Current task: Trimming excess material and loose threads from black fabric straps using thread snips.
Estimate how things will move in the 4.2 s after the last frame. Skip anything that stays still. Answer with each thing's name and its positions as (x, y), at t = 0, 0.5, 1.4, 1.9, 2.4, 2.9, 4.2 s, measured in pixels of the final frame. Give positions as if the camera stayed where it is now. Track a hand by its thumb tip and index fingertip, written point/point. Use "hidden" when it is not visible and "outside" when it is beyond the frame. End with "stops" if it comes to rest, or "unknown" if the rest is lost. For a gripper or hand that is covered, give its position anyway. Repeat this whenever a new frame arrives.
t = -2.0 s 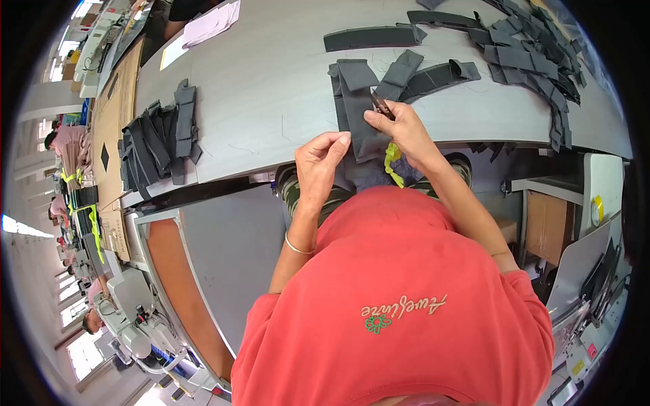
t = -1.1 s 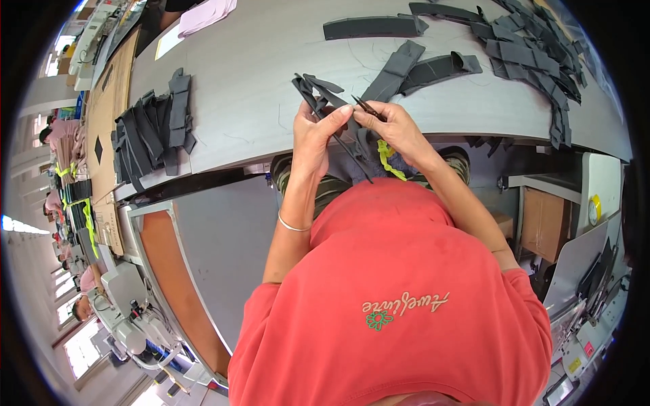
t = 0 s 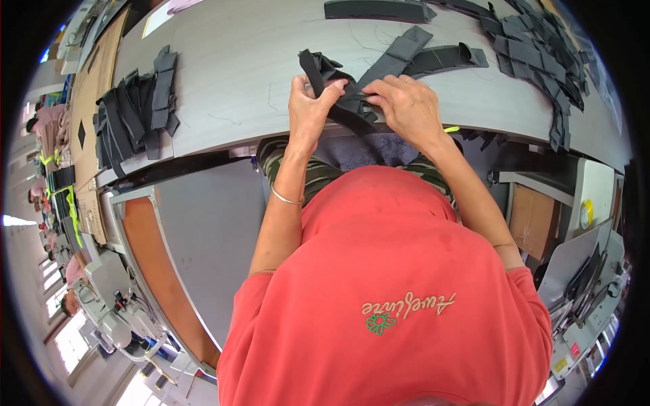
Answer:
black fabric strap: (337, 95) (335, 97) (333, 99) (333, 100) (320, 104) (283, 102) (98, 136)
left hand: (340, 82)/(322, 79) (336, 85)/(319, 81) (333, 87)/(316, 83) (332, 88)/(315, 83) (313, 86)/(302, 84) (259, 82)/(274, 80) (105, 132)/(99, 133)
right hand: (372, 97)/(372, 92) (373, 94)/(375, 91) (357, 99)/(355, 94) (359, 100)/(353, 96) (361, 95)/(355, 92) (366, 91)/(361, 82) (379, 94)/(374, 81)

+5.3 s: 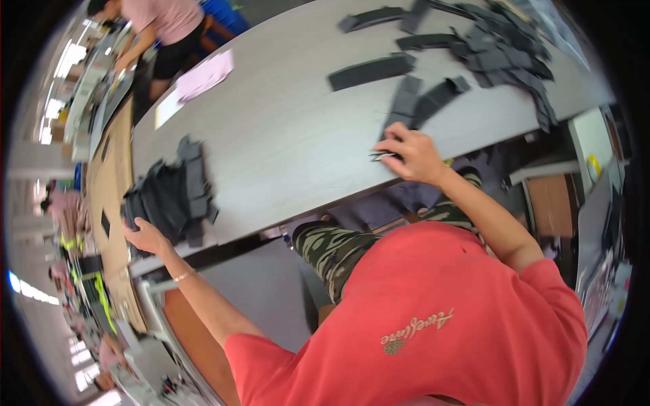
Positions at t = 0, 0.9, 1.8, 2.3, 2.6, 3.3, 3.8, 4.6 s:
thread snips with yellow ribbon: (387, 155) (428, 113) (410, 125) (398, 133) (399, 121) (400, 124) (400, 124) (388, 134)
black fabric strap: (402, 108) (382, 126) (397, 135) (371, 151) (384, 159) (385, 162) (387, 162) (396, 166)
left hand: (133, 217)/(122, 220) (387, 132)/(366, 118) (393, 140)/(378, 125) (334, 137)/(362, 124) (345, 138)/(377, 141) (347, 140)/(378, 143) (351, 143)/(383, 144) (364, 147)/(381, 149)
right hand: (388, 160)/(381, 149) (427, 118)/(424, 105) (400, 81)/(397, 77) (396, 136)/(388, 123) (399, 123)/(395, 111) (404, 130)/(401, 118) (403, 131)/(401, 119) (394, 133)/(390, 127)

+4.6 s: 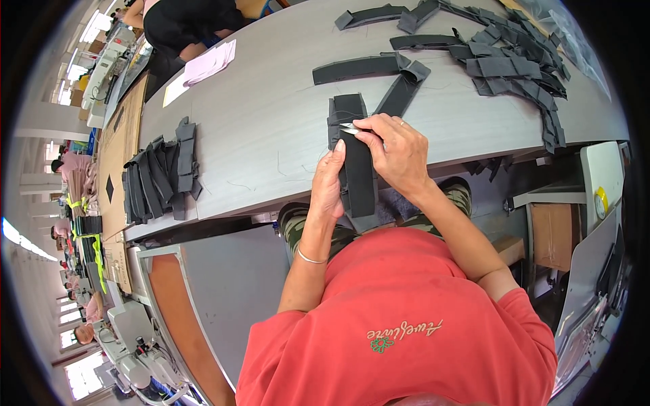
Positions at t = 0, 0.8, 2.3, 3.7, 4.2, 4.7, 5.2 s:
thread snips with yellow ribbon: (359, 130) (366, 167) (375, 148) (387, 156) (407, 115) (382, 131) (367, 153)
black fabric strap: (356, 162) (332, 154) (332, 154) (343, 132) (359, 155) (336, 155) (346, 157)
left hand: (335, 142)/(355, 145) (309, 135)/(330, 135) (303, 134)/(326, 133) (341, 160)/(355, 147) (343, 191)/(356, 166) (325, 170)/(332, 147) (330, 170)/(342, 158)
right hand: (365, 129)/(361, 124) (365, 168)/(364, 162) (373, 151)/(368, 143) (371, 169)/(355, 149) (380, 117)/(384, 123) (368, 133)/(367, 121) (368, 154)/(367, 149)

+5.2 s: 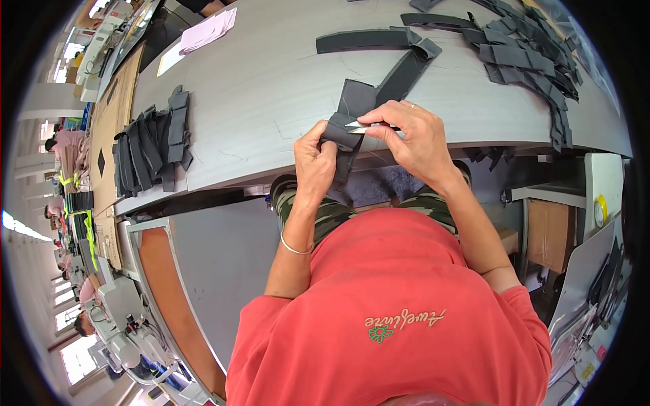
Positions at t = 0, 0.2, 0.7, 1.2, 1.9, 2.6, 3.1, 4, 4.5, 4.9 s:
thread snips with yellow ribbon: (370, 127) (372, 128) (363, 128) (364, 129) (370, 128) (376, 128) (371, 133) (382, 145) (386, 145) (379, 137)
black fabric strap: (346, 130) (347, 130) (351, 135) (354, 138) (354, 137) (354, 138) (356, 143) (355, 123) (349, 112) (341, 111)
left hand: (328, 143)/(341, 131) (332, 146)/(344, 134) (331, 148)/(343, 136) (336, 150)/(348, 138) (335, 152)/(349, 140) (337, 151)/(349, 137) (337, 153)/(351, 143) (336, 132)/(361, 133) (356, 142)/(362, 134) (361, 138)/(360, 133)
right hand: (370, 127)/(370, 122) (373, 126)/(373, 123) (365, 127)/(365, 125) (364, 129)/(364, 125) (373, 127)/(372, 125) (377, 130)/(377, 122) (373, 134)/(373, 127) (382, 143)/(359, 135) (372, 150)/(370, 141) (366, 144)/(369, 125)

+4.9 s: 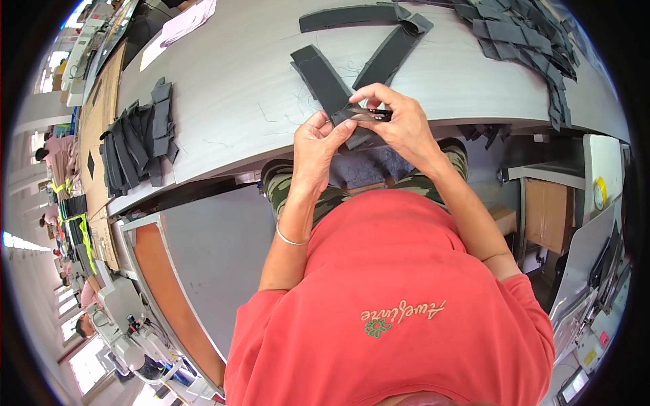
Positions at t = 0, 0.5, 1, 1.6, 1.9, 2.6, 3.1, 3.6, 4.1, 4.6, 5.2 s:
thread snips with yellow ribbon: (370, 115) (363, 126) (385, 112) (382, 109) (388, 122) (376, 97) (356, 101) (356, 101) (359, 101) (360, 98) (367, 94)
black fabric strap: (327, 89) (308, 86) (305, 87) (310, 87) (326, 95) (337, 155) (339, 159) (340, 161) (341, 162) stops
left hand: (350, 116)/(349, 111) (332, 107)/(329, 105) (328, 107)/(326, 105) (327, 109)/(326, 107) (325, 108)/(330, 112) (329, 109)/(338, 102) (331, 111)/(339, 109) (333, 113)/(344, 111) (335, 114)/(347, 110) (339, 115)/(350, 112) (341, 116)/(354, 112)
right hand: (356, 122)/(358, 102) (364, 132)/(364, 121) (384, 113)/(382, 107) (381, 115)/(379, 104) (373, 122)/(364, 110) (373, 104)/(364, 86) (357, 105)/(358, 98) (360, 104)/(356, 95) (366, 103)/(361, 97) (366, 101)/(364, 96) (370, 100)/(367, 94)

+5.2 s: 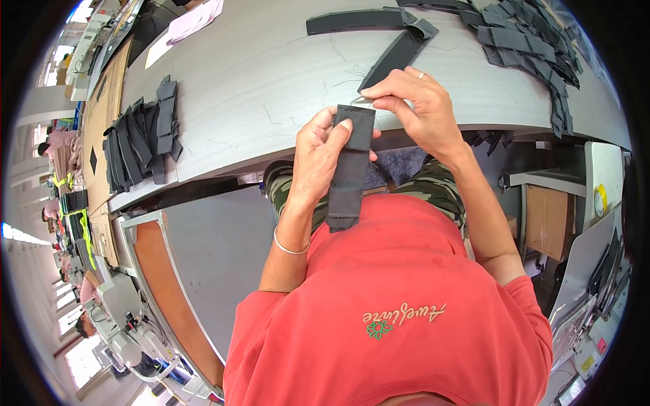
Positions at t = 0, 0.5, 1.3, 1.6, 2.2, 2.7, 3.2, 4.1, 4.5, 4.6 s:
thread snips with yellow ribbon: (372, 98) (384, 110) (361, 127) (362, 97) (361, 121) (360, 116) (334, 145) (370, 112) (412, 111) (416, 102)
black fabric strap: (350, 164) (340, 165) (341, 169) (337, 162) (337, 158) (335, 158) (332, 163) (345, 159) (351, 138) (357, 139)
left hand: (346, 119)/(358, 116) (331, 117)/(343, 113) (324, 116)/(335, 97) (322, 113)/(334, 105) (307, 111)/(318, 109) (304, 113)/(313, 112) (307, 114)/(310, 125) (341, 140)/(334, 111) (329, 155)/(331, 120) (339, 166)/(337, 124)
right hand: (375, 104)/(372, 98) (383, 118)/(379, 105) (357, 127)/(357, 118) (349, 103)/(349, 92) (359, 129)/(357, 116) (361, 126)/(359, 118) (339, 149)/(333, 137) (348, 115)/(348, 102) (385, 125)/(386, 136) (394, 119)/(389, 124)

